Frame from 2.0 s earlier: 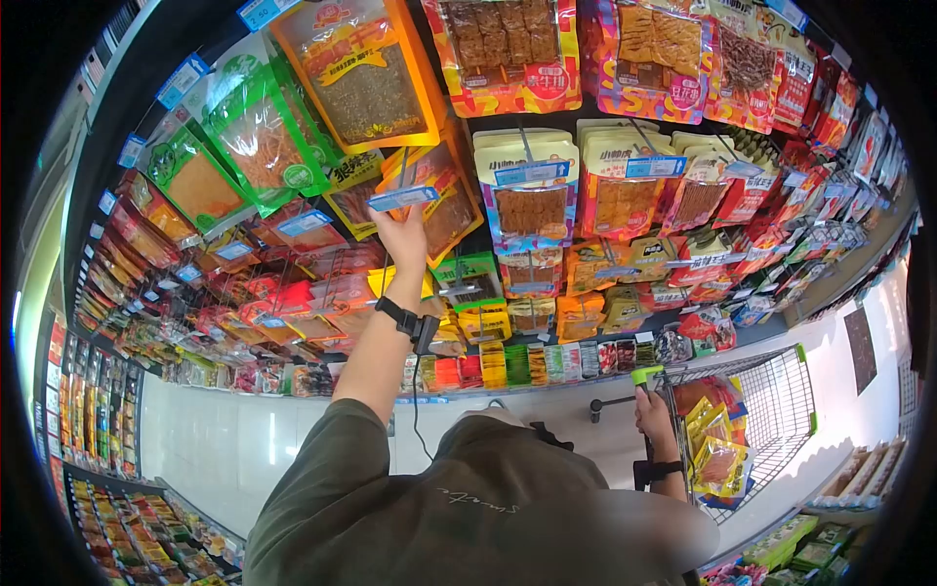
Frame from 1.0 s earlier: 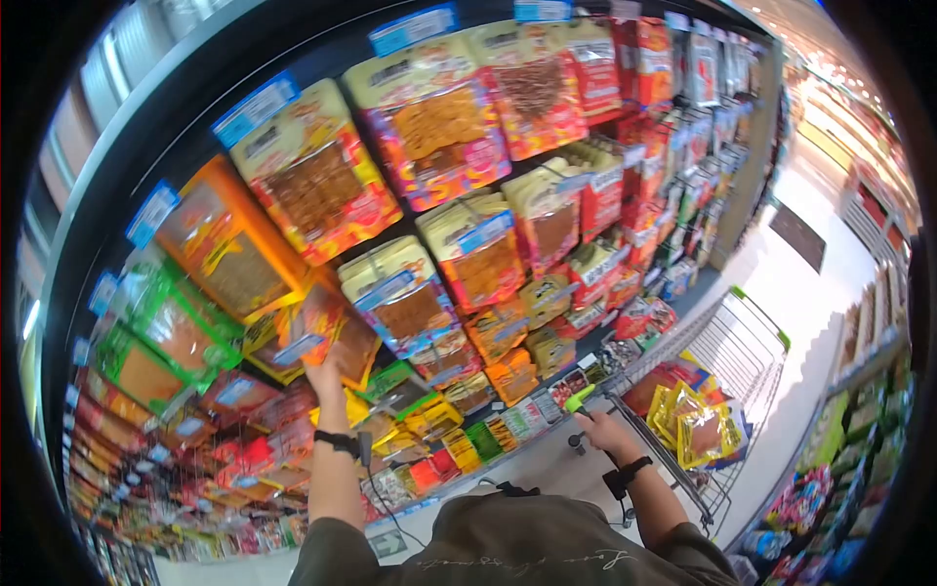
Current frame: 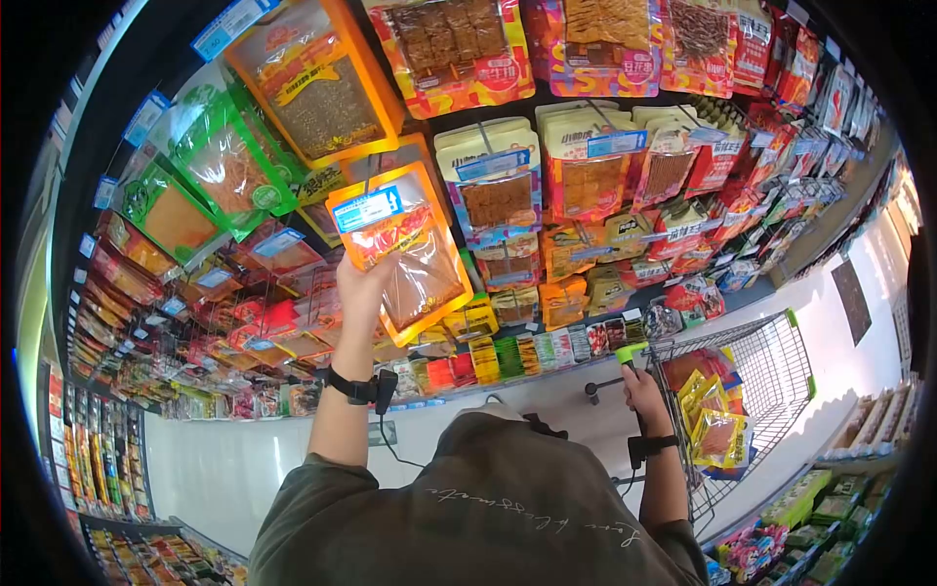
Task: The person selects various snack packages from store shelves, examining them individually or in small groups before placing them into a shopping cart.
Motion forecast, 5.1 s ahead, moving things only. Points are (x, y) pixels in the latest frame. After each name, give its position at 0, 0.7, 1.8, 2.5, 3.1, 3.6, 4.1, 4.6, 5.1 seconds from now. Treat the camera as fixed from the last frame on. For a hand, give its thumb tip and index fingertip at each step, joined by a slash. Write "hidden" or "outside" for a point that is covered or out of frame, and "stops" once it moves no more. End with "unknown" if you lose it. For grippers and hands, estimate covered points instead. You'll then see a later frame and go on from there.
bunch of orange snack packets: (403, 252) (494, 327) (567, 319) (602, 337) (662, 321) (615, 339) (544, 273) (635, 343) (642, 342)
left hand: (395, 254)/(383, 236) (477, 338)/(470, 303) (531, 355)/(533, 320) (568, 375)/(567, 321) (476, 302)/(497, 277) (537, 349)/(561, 314) (504, 295)/(507, 273) (585, 359)/(574, 274) (600, 387)/(631, 343)
right hand: (626, 367)/(625, 384) (617, 359)/(623, 343) (682, 375)/(695, 351) (620, 400)/(630, 364) (706, 379)/(721, 357) (674, 375)/(692, 349) (727, 390)/(739, 365) (654, 372)/(687, 347) (664, 385)/(688, 352)

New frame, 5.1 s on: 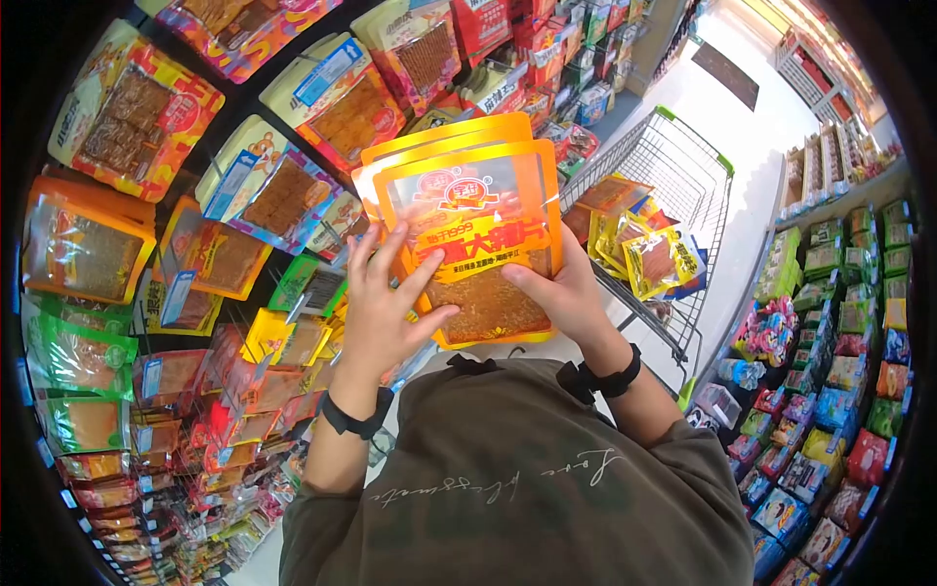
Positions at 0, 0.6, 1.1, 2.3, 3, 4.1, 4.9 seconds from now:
bunch of orange snack packets: (468, 237) (479, 245) (625, 232) (633, 208) stops
bunch of blue-purple tiger snack packets: (272, 193) (272, 193) (272, 193) (281, 193) (281, 193) (471, 242) (451, 159)
left hand: (450, 311)/(440, 252) (459, 271)/(453, 242) (403, 263)/(425, 266) (262, 219)/(246, 228) (273, 227)/(256, 217) (383, 250)/(371, 227) (402, 168)/(405, 158)
right hand: (509, 270)/(519, 216) (547, 285)/(528, 230) (647, 238)/(656, 225) (591, 203)/(585, 193) (480, 181)/(477, 176) (463, 210)/(458, 170) (641, 131)/(635, 110)

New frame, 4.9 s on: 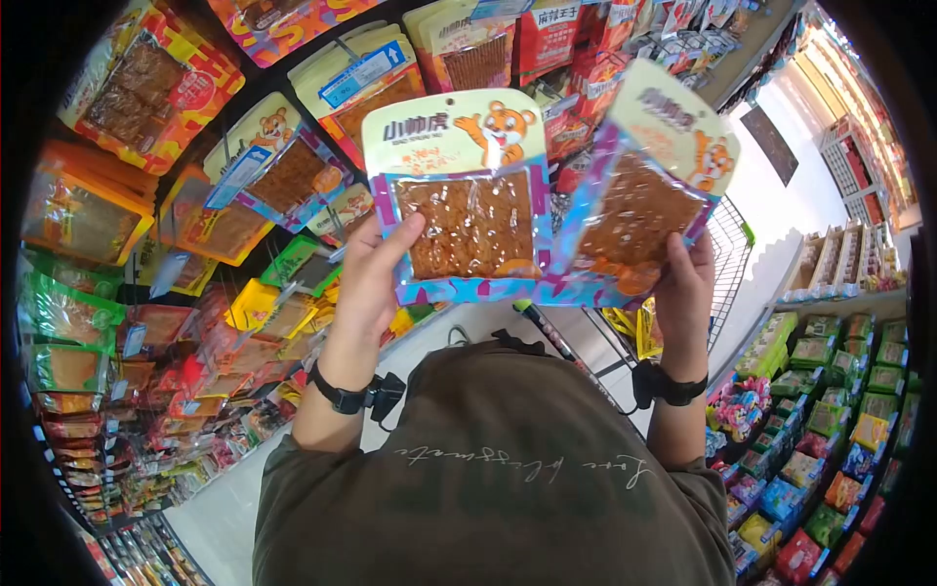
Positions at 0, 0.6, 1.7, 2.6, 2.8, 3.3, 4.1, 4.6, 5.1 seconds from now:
bunch of blue-purple tiger snack packets: (471, 205) (537, 206) (570, 252) (632, 217) (585, 208) (593, 213) (680, 249) (645, 247) (657, 266)
left hand: (417, 219)/(423, 203) (409, 228)/(408, 193) (444, 263)/(426, 217) (544, 261)/(527, 228) (540, 257)/(548, 228) (549, 261)/(551, 232) (595, 238)/(597, 222) (616, 221)/(661, 260) (586, 230)/(581, 236)
right hand: (675, 236)/(677, 208) (652, 240)/(656, 206) (665, 269)/(656, 230) (640, 297)/(661, 258) (572, 337)/(592, 257) (561, 324)/(605, 241) (694, 286)/(684, 255) (678, 280)/(675, 255) (654, 297)/(655, 260)

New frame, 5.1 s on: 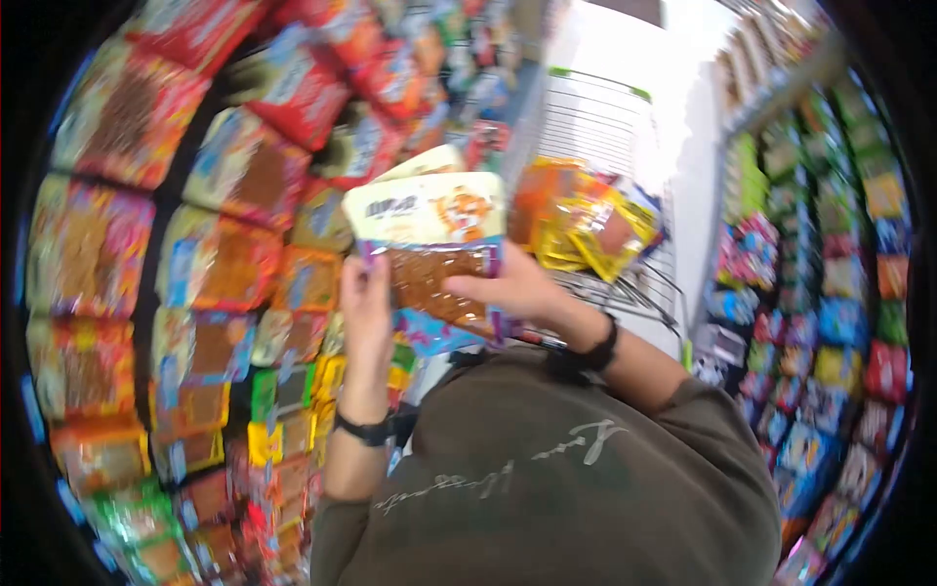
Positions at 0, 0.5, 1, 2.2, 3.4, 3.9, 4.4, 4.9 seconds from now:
bunch of blue-purple tiger snack packets: (429, 256) (620, 205) (616, 130) hidden hidden hidden hidden hidden
bunch of red-orange tiger snack packets: (223, 261) (223, 261) (223, 261) (232, 254) (234, 253) (266, 283) (310, 219) (288, 240)
left hand: (378, 262)/(380, 268) (413, 303)/(412, 291) (395, 319)/(396, 312) (228, 286)/(214, 302) (228, 266)/(223, 268) (249, 313)/(236, 305) (272, 275)/(284, 249) (275, 261)/(274, 246)
right hand: (452, 284)/(445, 242) (627, 201)/(627, 194) (641, 130)/(628, 131) (460, 127)/(440, 132) (369, 122)/(362, 135) (332, 172)/(329, 177) (315, 215)/(316, 189) (376, 107)/(376, 92)

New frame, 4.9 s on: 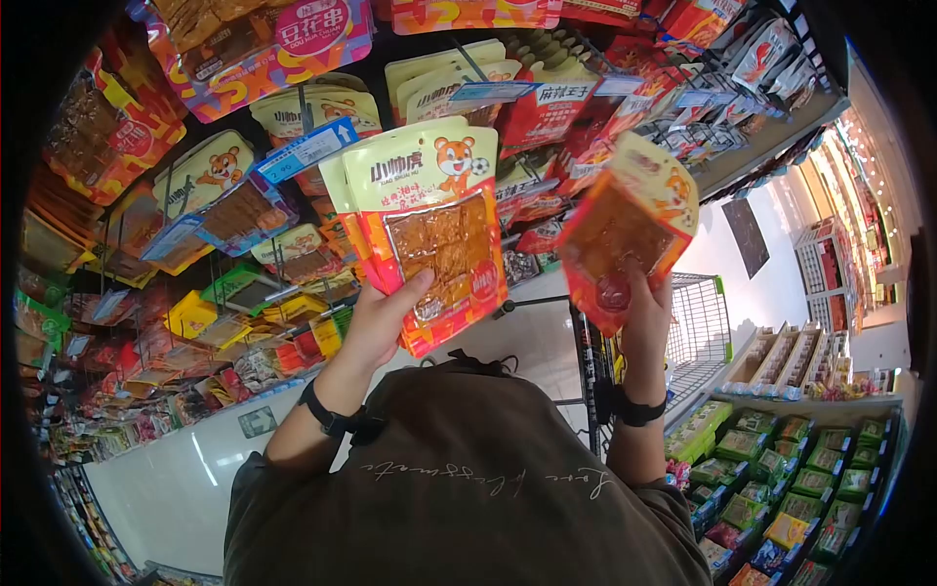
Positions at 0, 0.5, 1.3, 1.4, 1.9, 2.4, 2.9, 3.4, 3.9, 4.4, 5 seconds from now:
bunch of red-orange tiger snack packets: (432, 237) (493, 251) (512, 258) (507, 258) (495, 244) (493, 240) (505, 264) (491, 270) (489, 277) (481, 251) (513, 257)
left hand: (427, 272)/(430, 244) (465, 291)/(464, 259) (438, 281)/(448, 255) (451, 288)/(458, 259) (433, 266)/(448, 255) (447, 258)/(455, 233) (430, 278)/(469, 276) (435, 276)/(452, 264) (438, 260)/(446, 241) (409, 259)/(410, 234) (459, 267)/(435, 232)
right hand: (632, 261)/(636, 240) (525, 321)/(510, 291) (582, 290)/(575, 274) (577, 291)/(570, 273) (577, 283)/(568, 261) (540, 322)/(549, 288) (574, 302)/(541, 279) (548, 309)/(534, 295) (544, 312)/(553, 290) (667, 303)/(660, 287) (585, 311)/(591, 296)

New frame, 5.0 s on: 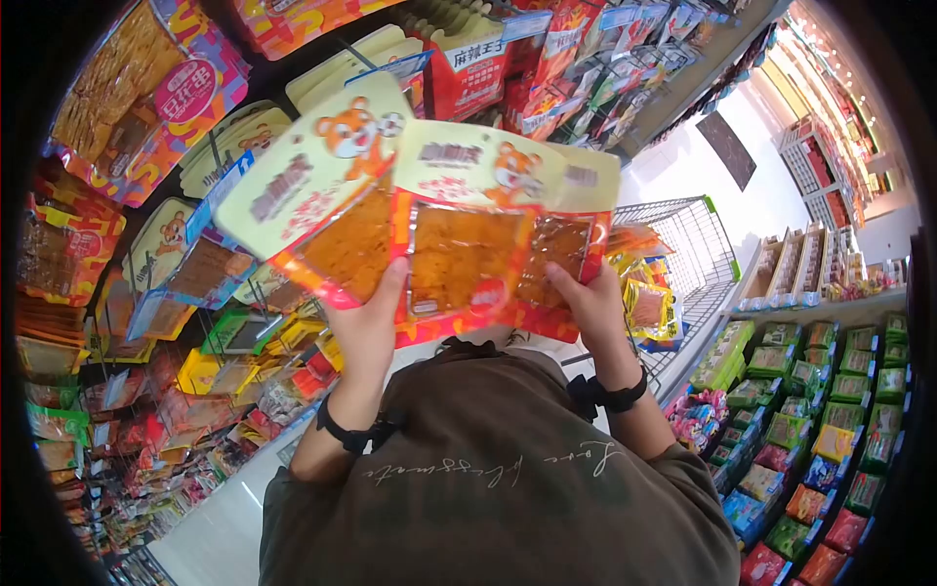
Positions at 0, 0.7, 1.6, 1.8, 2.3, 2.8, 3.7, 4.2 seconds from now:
bunch of red-orange tiger snack packets: (447, 234) (472, 225) (403, 209) (529, 212) (527, 236) (505, 278) (639, 242) (716, 277)
left hand: (395, 260)/(364, 233) (486, 260)/(487, 232) (388, 250)/(375, 208) (526, 317)/(521, 235) (454, 240)/(425, 189) (475, 343)/(474, 306) (601, 277)/(602, 292) (466, 230)/(463, 216)
right hand: (550, 267)/(554, 250) (534, 275)/(531, 248) (608, 257)/(613, 236) (573, 250)/(558, 233) (567, 274)/(568, 239) (530, 344)/(514, 309) (652, 279)/(644, 238) (724, 285)/(717, 280)

